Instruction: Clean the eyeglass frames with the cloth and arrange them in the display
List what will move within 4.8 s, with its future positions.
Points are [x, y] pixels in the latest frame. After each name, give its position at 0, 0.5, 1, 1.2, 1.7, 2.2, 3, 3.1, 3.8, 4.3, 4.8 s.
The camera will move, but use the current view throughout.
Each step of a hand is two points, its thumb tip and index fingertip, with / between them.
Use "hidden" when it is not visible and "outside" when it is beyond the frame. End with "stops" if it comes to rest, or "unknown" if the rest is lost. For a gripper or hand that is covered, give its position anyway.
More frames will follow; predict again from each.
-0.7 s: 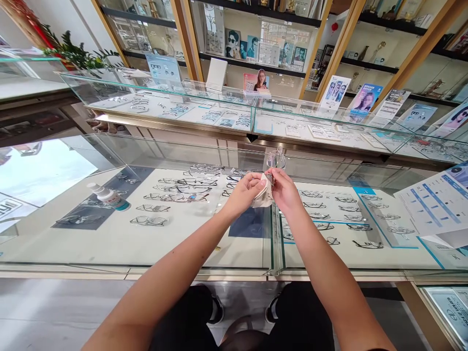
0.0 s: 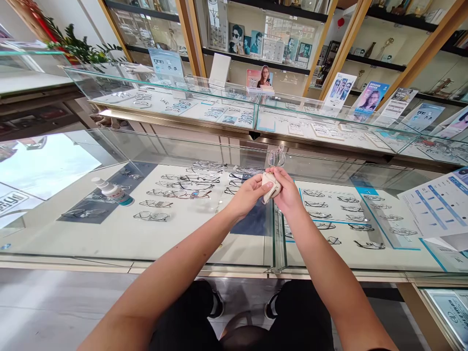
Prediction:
cream cleaning cloth: [271, 186] [267, 187] [265, 190] [265, 192] [270, 191] [271, 189] [264, 198] [267, 198] [271, 193] [269, 188] [256, 174]
thin gold wire eyeglasses: [274, 166] [275, 164] [273, 167] [271, 167] [274, 166] [273, 165] [275, 169] [273, 171] [274, 169] [279, 168] [263, 175]
left hand: [275, 182]/[275, 181] [272, 179]/[272, 184] [268, 178]/[266, 191] [267, 179]/[262, 192] [274, 187]/[273, 183] [272, 184]/[273, 182] [268, 177]/[269, 186] [266, 176]/[266, 189] [272, 189]/[273, 190] [262, 171]/[265, 183] [249, 161]/[256, 173]
right hand: [274, 168]/[272, 171] [270, 169]/[270, 174] [269, 173]/[267, 177] [267, 175]/[267, 179] [270, 173]/[269, 175] [271, 172]/[270, 175] [270, 174]/[267, 177] [270, 174]/[269, 178] [272, 173]/[272, 177] [276, 169]/[275, 172] [269, 176]/[268, 183]

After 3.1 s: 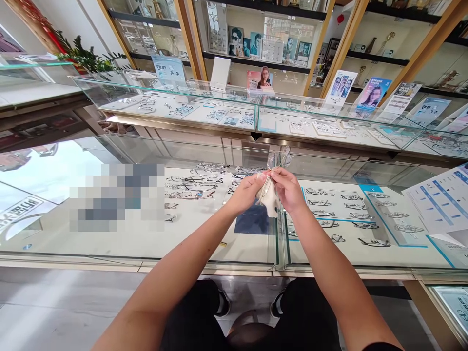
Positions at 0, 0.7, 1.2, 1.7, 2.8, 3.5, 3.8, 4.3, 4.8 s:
cream cleaning cloth: [268, 196] [273, 191] [271, 187] [257, 174] [261, 172] [258, 175] [260, 172] [261, 168] [260, 167]
thin gold wire eyeglasses: [274, 170] [275, 168] [279, 167] [264, 174] [262, 183] [259, 185] [259, 183] [261, 177] [260, 176]
left hand: [267, 175]/[268, 187] [273, 187]/[274, 188] [263, 170]/[266, 182] [250, 160]/[258, 172] [262, 173]/[261, 168] [252, 163]/[257, 175] [261, 173]/[260, 169] stops
right hand: [271, 172]/[270, 176] [272, 171]/[273, 176] [277, 168]/[276, 170] [270, 175]/[270, 181] [258, 186]/[257, 182] [254, 187]/[254, 187] [257, 184]/[256, 182] [260, 180]/[259, 183] [260, 180]/[259, 183]

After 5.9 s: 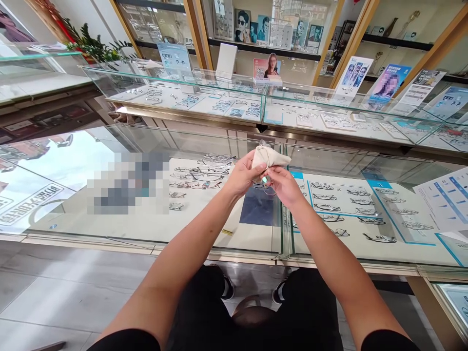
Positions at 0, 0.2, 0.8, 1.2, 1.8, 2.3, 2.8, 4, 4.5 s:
cream cleaning cloth: [268, 158] [264, 167] [270, 176] [308, 229] [301, 227] stops
thin gold wire eyeglasses: [266, 170] [264, 170] [302, 142] [318, 144] [292, 170] [300, 136] [286, 93] [283, 99] [281, 99]
left hand: [270, 164]/[268, 156] [264, 156]/[263, 163] [267, 158]/[268, 173] [311, 229]/[313, 230] [293, 184]/[285, 145] [293, 147]/[282, 121] [274, 100]/[255, 66] [271, 104]/[253, 75] [270, 104]/[238, 77]
right hand: [266, 170]/[265, 173] [257, 177]/[258, 177] [304, 152]/[301, 157] [326, 144]/[322, 152] [307, 173]/[307, 181] [334, 110]/[311, 138] [307, 116]/[327, 84] [306, 112]/[318, 95] [307, 112]/[321, 95]

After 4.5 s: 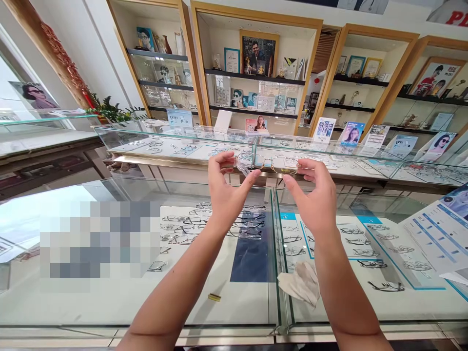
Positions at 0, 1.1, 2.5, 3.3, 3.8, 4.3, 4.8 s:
thin gold wire eyeglasses: [267, 168] [267, 165] [264, 161] [261, 162] [262, 162] [259, 185] [254, 208]
left hand: [259, 172]/[234, 155] [259, 171]/[236, 159] [255, 167]/[235, 153] [257, 169]/[233, 151] [256, 170]/[232, 153] [248, 191]/[229, 177] [250, 217]/[235, 203]
right hand: [288, 177]/[297, 164] [288, 174]/[296, 162] [283, 173]/[288, 156] [282, 174]/[286, 154] [281, 175]/[287, 155] [300, 183]/[296, 182] [281, 218]/[278, 207]

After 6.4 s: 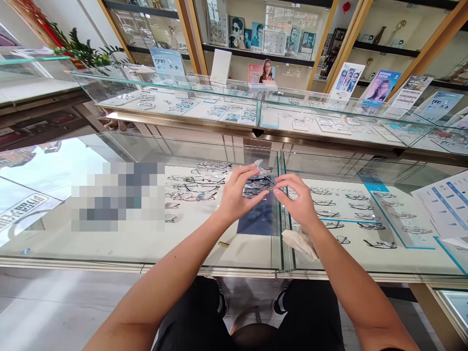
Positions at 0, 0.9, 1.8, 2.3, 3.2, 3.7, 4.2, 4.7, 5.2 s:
thin gold wire eyeglasses: [261, 179] [267, 187] [259, 196] [264, 196] [262, 185] [258, 203] [254, 208] stops
left hand: [267, 191]/[260, 172] [265, 194]/[260, 168] [258, 189]/[256, 188] [265, 189]/[264, 184] [264, 184]/[261, 188] [249, 204]/[248, 209] [243, 202]/[244, 205] [247, 192]/[248, 192] [253, 191]/[253, 193]
right hand: [275, 189]/[274, 192] [274, 190]/[273, 193] [276, 194]/[275, 196] [268, 196]/[268, 200] [268, 192]/[264, 191] [294, 170]/[306, 193] [293, 170]/[300, 196] [295, 169]/[300, 196] [290, 174]/[296, 196]

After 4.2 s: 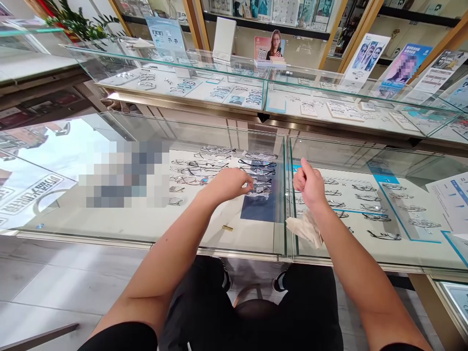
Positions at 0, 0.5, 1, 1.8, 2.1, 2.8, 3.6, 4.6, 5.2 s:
black-framed eyeglasses: [259, 177] [259, 177] [262, 176] [277, 174] [276, 174] [268, 161] [276, 156] [274, 175] [280, 184]
left hand: [246, 188]/[248, 191] [251, 178]/[252, 178] [257, 177]/[257, 179] [279, 182]/[271, 183] [276, 176]/[269, 178] [262, 161]/[257, 164] [264, 167]/[263, 170] [277, 180]/[274, 179] [187, 183]/[187, 176]
right hand: [301, 156]/[307, 184] [304, 154]/[308, 184] [298, 160]/[303, 184] [280, 180]/[280, 182] [284, 180]/[287, 182] [288, 171]/[292, 179] [285, 175]/[290, 149] [272, 183]/[269, 177] [277, 187]/[274, 185]

